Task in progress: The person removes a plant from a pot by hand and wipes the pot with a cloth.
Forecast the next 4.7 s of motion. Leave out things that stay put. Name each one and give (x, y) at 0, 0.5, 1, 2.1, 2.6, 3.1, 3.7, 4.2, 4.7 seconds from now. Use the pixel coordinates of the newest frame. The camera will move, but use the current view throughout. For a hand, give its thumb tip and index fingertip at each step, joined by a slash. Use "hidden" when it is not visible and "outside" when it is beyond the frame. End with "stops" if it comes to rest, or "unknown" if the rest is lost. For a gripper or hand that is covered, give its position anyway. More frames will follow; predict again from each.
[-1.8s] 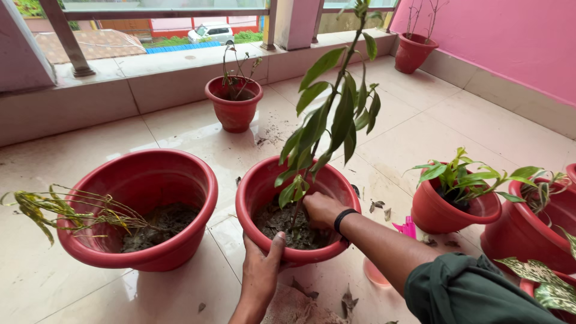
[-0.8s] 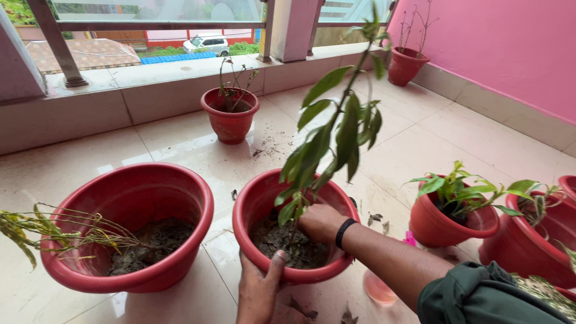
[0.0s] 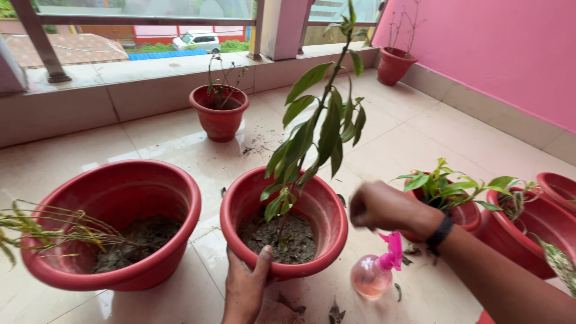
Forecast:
left hand: (268, 244)/(238, 228) (270, 246)/(235, 233) (268, 249)/(236, 232) (271, 247)/(233, 232) (268, 249)/(239, 231) (269, 246)/(236, 228) (269, 249)/(238, 232) (269, 249)/(233, 232) (243, 250)/(224, 242)
right hand: (362, 230)/(360, 227) (288, 207)/(284, 207) (293, 208)/(284, 206) (297, 216)/(290, 217) (374, 265)/(361, 252) (279, 241)/(273, 231) (285, 237)/(284, 227) (342, 214)/(347, 215) (361, 264)/(370, 263)

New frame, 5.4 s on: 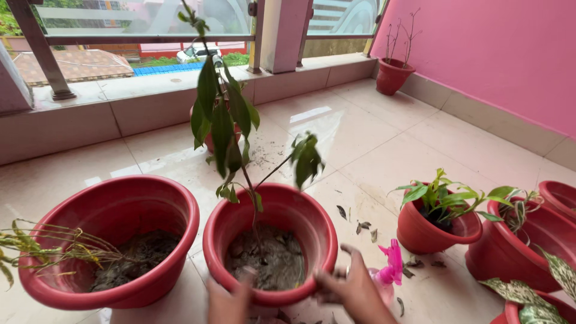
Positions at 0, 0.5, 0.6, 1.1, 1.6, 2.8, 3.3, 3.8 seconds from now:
dry brown leaf: hidden hidden hidden hidden (311, 190) hidden hidden (335, 199)
left hand: (250, 269)/(223, 257) (263, 281)/(226, 272) (261, 287)/(222, 269) (269, 284)/(223, 269) (265, 287)/(224, 263) (270, 282)/(223, 277) (262, 280)/(225, 273) (268, 281)/(225, 276)
right hand: (317, 270)/(337, 248) (273, 238)/(268, 233) (265, 242)/(260, 240) (262, 231)/(257, 222) (292, 194)/(292, 189) (261, 227)/(266, 220) (339, 190)/(345, 182) (313, 243)/(310, 236)

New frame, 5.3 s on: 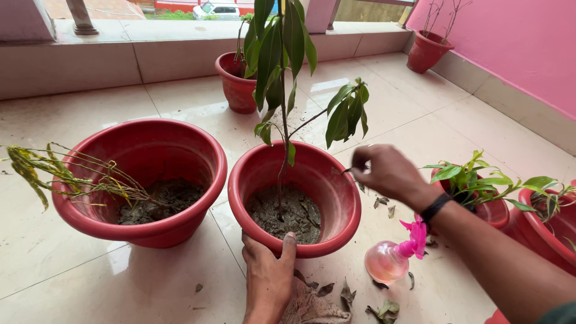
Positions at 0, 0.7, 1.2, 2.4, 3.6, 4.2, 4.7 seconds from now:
right hand: (350, 173)/(354, 171) (308, 186)/(307, 190) (299, 189)/(301, 193) (361, 145)/(363, 141) (316, 201)/(314, 196) (338, 165)/(336, 162) (309, 213)/(309, 214)

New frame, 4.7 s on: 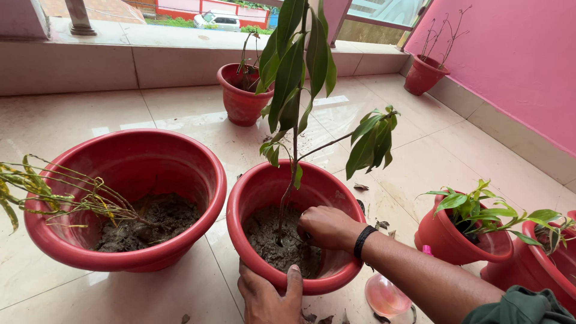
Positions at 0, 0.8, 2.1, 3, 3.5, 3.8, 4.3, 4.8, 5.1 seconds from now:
left hand: (295, 268)/(238, 255) (285, 280)/(243, 268) (296, 282)/(255, 261) (293, 291)/(248, 268) (298, 277)/(257, 256) (299, 271)/(248, 251) (296, 275)/(252, 256) (296, 288)/(248, 270) (295, 288)/(247, 270)
right hand: (310, 237)/(310, 238) (265, 253)/(264, 244) (327, 228)/(330, 218) (361, 218)/(356, 207) (371, 216)/(366, 203) (336, 241)/(333, 231) (284, 257)/(277, 250) (261, 252)/(252, 250) (262, 255)/(261, 257)

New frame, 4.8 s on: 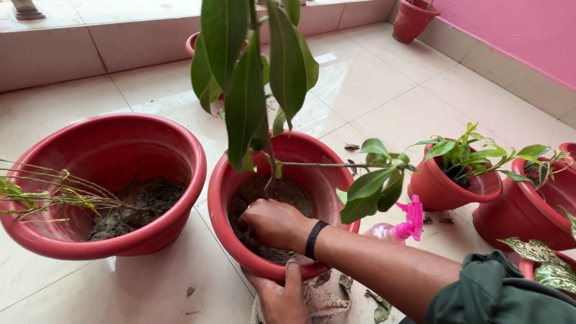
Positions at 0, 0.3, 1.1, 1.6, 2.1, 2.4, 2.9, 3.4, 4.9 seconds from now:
red pot with tall leafy plant: (284, 206) (283, 205) (282, 204) (279, 208) (277, 203) stops
left hand: (293, 262)/(244, 250) (292, 261)/(242, 250) (293, 257)/(244, 247) (289, 264)/(241, 251) (287, 256)/(239, 244) (285, 258)/(235, 241) (286, 256)/(239, 242) (282, 254)/(234, 237) (287, 251)/(238, 236)
right hand: (254, 232)/(245, 230) (256, 234)/(256, 236) (252, 237)/(251, 237) (266, 230)/(265, 228) (372, 147)/(365, 140) (383, 146)/(381, 139) (294, 211)/(292, 207) (373, 136)/(356, 125) (298, 205)/(291, 200)

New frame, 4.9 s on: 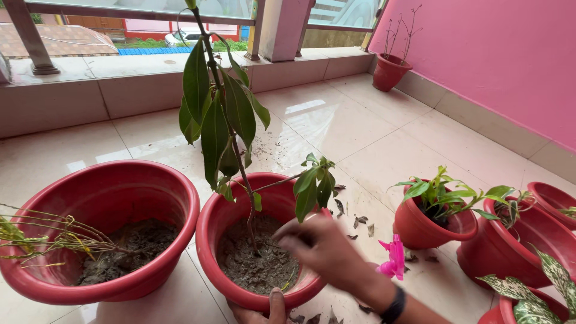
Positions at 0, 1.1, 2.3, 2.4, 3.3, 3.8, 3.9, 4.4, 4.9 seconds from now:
red pot with tall leafy plant: (264, 242) (268, 249) (268, 250) (271, 250) (271, 248) (271, 250) (271, 249) (272, 242) (266, 255)
left hand: (276, 291)/(228, 277) (279, 300)/(229, 280) (281, 298)/(222, 288) (285, 302)/(234, 296) (285, 299)/(229, 291) (286, 302)/(231, 292) (286, 301)/(231, 293) (284, 292)/(233, 284) (284, 290)/(237, 282)
right hand: (283, 244)/(278, 240) (239, 263)/(235, 257) (238, 266)/(233, 258) (234, 266)/(228, 259) (227, 268)/(222, 257) (227, 264)/(230, 257) (230, 265)/(231, 257) (285, 283)/(273, 259) (287, 270)/(279, 271)

